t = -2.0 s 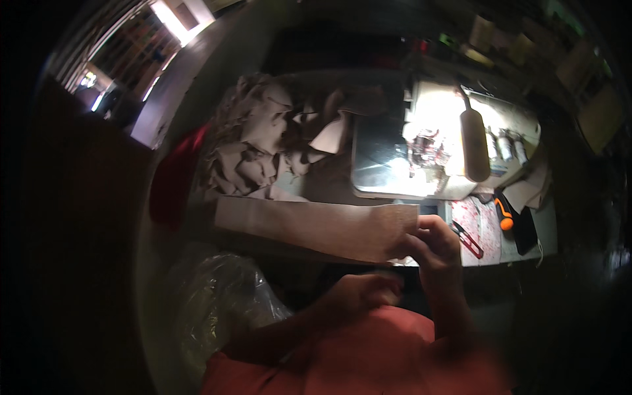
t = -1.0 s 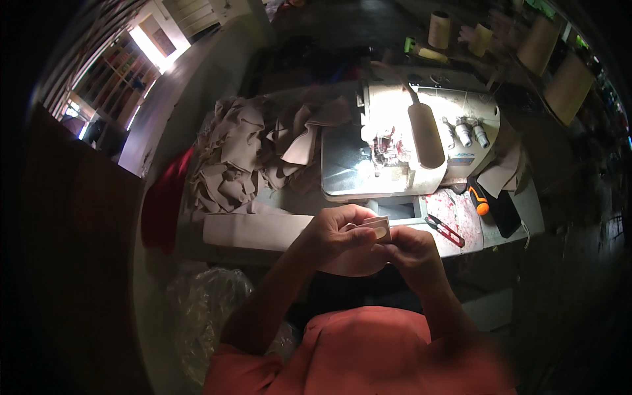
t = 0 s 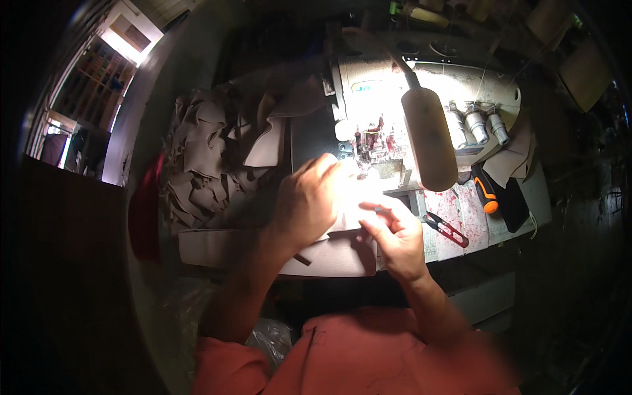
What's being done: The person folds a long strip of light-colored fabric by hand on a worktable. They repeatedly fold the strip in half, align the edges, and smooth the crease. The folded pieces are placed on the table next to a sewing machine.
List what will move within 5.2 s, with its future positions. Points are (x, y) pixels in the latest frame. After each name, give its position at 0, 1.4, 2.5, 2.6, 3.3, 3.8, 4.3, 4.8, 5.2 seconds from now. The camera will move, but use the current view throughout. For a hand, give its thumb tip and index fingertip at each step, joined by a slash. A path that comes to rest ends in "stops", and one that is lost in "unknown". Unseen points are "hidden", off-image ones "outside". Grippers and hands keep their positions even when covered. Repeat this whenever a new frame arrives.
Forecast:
beige fabric strip: (348, 209) (275, 125) (275, 125) (275, 125) (275, 125) (275, 125) hidden hidden hidden
beige fabric strip: (306, 257) (268, 251) (337, 269) (337, 271) (345, 219) (343, 208) (292, 134) (277, 123) (277, 123)
beige fabric strip: hidden hidden (241, 253) (241, 253) (241, 253) (241, 253) (241, 253) (264, 250) (269, 267)
left hand: (340, 184)/(346, 176) (350, 256)/(353, 241) (349, 259)/(344, 224) (346, 251)/(347, 231) (353, 187)/(350, 179) (342, 177)/(349, 172) (323, 163)/(327, 144) (346, 247)/(346, 240) (305, 292)/(322, 265)
right hand: (366, 221)/(365, 201) (373, 253)/(378, 247) (355, 272)/(345, 260) (355, 272)/(347, 262) (366, 225)/(364, 216) (366, 213)/(360, 200) (391, 220)/(388, 210) (376, 248)/(385, 247) (363, 250)/(363, 248)

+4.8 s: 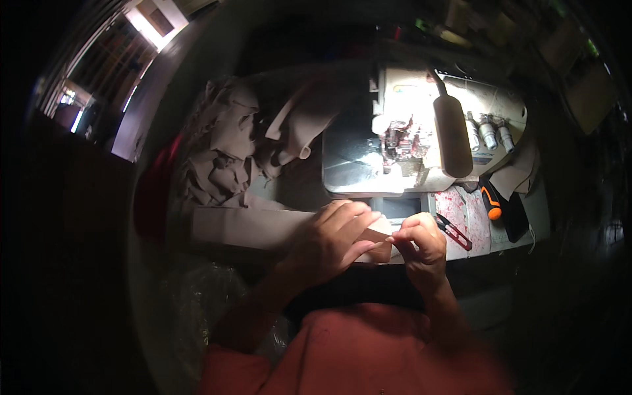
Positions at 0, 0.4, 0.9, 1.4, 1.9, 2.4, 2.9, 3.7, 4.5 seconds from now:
beige fabric strip: (286, 229) (295, 241) (329, 237) (354, 256) (365, 208) (363, 200) (339, 155) (312, 108) (312, 108)
beige fabric strip: hidden hidden (259, 225) (259, 225) (259, 225) (259, 225) (259, 225) (290, 227) (289, 226)
left hand: (365, 234)/(366, 227) (325, 270)/(342, 247) (337, 251)/(327, 206) (368, 230)/(367, 218) (380, 180)/(375, 175) (368, 169)/(370, 161) (349, 166)/(355, 144) (373, 227)/(368, 215) (374, 232)/(374, 225)
right hand: (391, 239)/(399, 238) (383, 235)/(382, 234) (386, 228)/(372, 233) (378, 250)/(372, 238) (385, 213)/(386, 202) (384, 205)/(378, 194) (402, 214)/(391, 205) (391, 230)/(392, 220) (390, 235)/(397, 231)

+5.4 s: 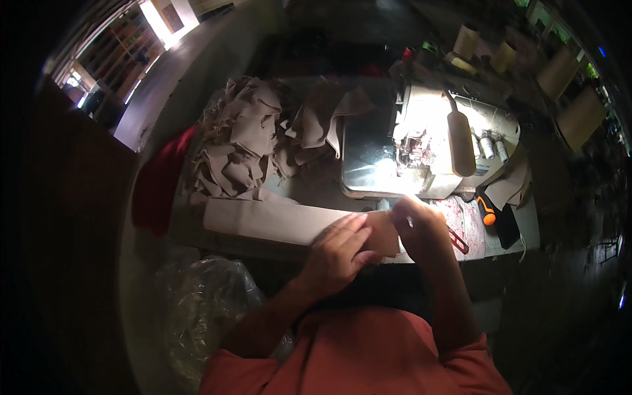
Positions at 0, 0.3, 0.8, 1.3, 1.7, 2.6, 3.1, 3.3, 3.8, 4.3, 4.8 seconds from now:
beige fabric strip: (301, 225) (319, 225) (328, 226) (356, 248) (368, 225) (376, 192) (351, 134) (340, 110) (335, 122) stops
beige fabric strip: hidden hidden (258, 222) (258, 222) (258, 222) (258, 222) (258, 222) (311, 238) (329, 226) (345, 223) (363, 242)
left hand: (368, 253)/(366, 233) (272, 226)/(302, 206) (362, 242)/(347, 194) (383, 223)/(379, 210) (379, 198)/(371, 197) (378, 175)/(383, 168) (357, 146)/(367, 133) (358, 128)/(363, 117) (264, 225)/(287, 209) (378, 249)/(373, 200) (387, 213)/(384, 213)
right hand: (391, 219)/(396, 220) (382, 225)/(379, 209) (386, 218)/(374, 215) (381, 241)/(376, 227) (385, 233)/(383, 224) (391, 204)/(387, 195) (407, 221)/(405, 214) (387, 225)/(391, 217) (404, 231)/(408, 217) (395, 222)/(386, 223) (390, 236)/(385, 226)

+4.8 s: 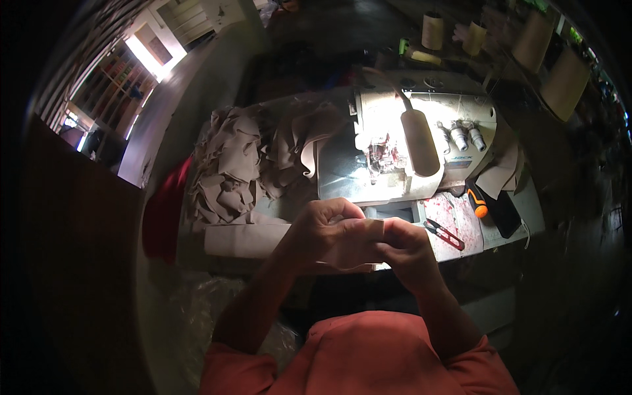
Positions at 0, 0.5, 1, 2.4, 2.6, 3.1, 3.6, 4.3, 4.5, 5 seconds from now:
beige fabric strip: (351, 252) (359, 215) (357, 207) (302, 145) stops
beige fabric strip: (257, 240) (257, 240) (257, 240) (294, 249) (301, 241) (334, 245) (356, 241) (360, 223) (357, 220) (355, 216)
left hand: (363, 223)/(362, 222) (367, 197)/(369, 190) (357, 185)/(362, 178) (309, 269)/(325, 251) (200, 235)/(212, 214) (375, 266)/(357, 210) (360, 212)/(357, 216) (357, 201)/(361, 195) (358, 191)/(361, 186) (356, 187)/(361, 176)
right hand: (371, 244)/(365, 235) (377, 219)/(380, 208) (375, 213)/(371, 203) (371, 246)/(370, 240) (389, 237)/(378, 234) (372, 244)/(363, 238) (373, 244)/(371, 238) (376, 226)/(378, 214) (376, 223)/(378, 209) (374, 219)/(369, 212)

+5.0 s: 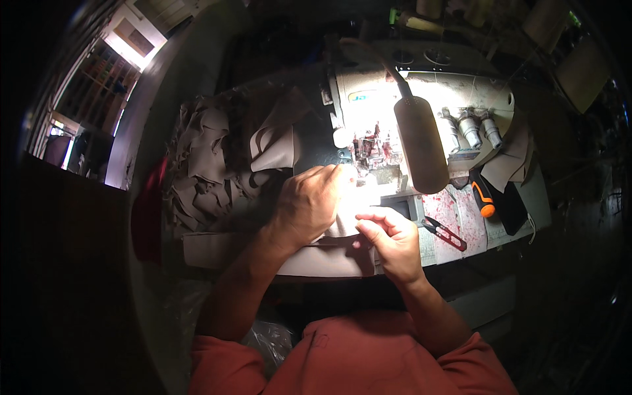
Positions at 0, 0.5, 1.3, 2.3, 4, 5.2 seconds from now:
beige fabric strip: (343, 214) (357, 229) (348, 253) (346, 211) (278, 134) (278, 134)
beige fabric strip: (301, 261) (301, 261) (301, 261) (301, 261) (261, 255) (263, 255)
left hand: (341, 187)/(346, 174) (346, 229)/(338, 222) (335, 240)/(341, 232) (345, 185)/(348, 178) (353, 253)/(349, 248) (185, 254)/(202, 229)
right hand: (363, 225)/(357, 216) (374, 243)/(377, 212) (370, 266)/(371, 247) (367, 215)/(360, 204) (375, 247)/(374, 245) (367, 241)/(363, 242)

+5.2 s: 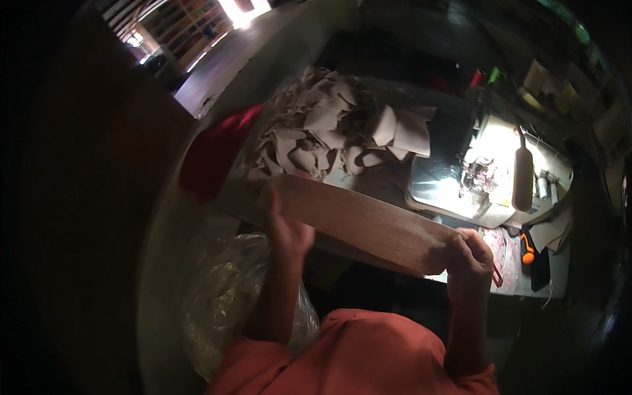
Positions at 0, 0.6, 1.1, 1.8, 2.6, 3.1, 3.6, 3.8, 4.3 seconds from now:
beige fabric strip: (360, 222) (420, 237) (434, 244) (441, 212) (417, 144) stops
beige fabric strip: hidden (386, 237) (386, 237) (386, 237) (386, 237) (386, 237) (368, 232) (367, 229) (371, 226)
left hand: (274, 193)/(297, 179) (441, 266)/(438, 213) (439, 220)/(432, 219) (440, 195)/(445, 192) (430, 154)/(433, 144) (419, 227)/(422, 220) (428, 239)/(422, 233) (430, 241)/(432, 236) (288, 200)/(309, 186)
right hand: (456, 236)/(450, 238) (442, 252)/(437, 242) (441, 251)/(441, 239) (447, 228)/(448, 218) (466, 244)/(464, 235) unknown

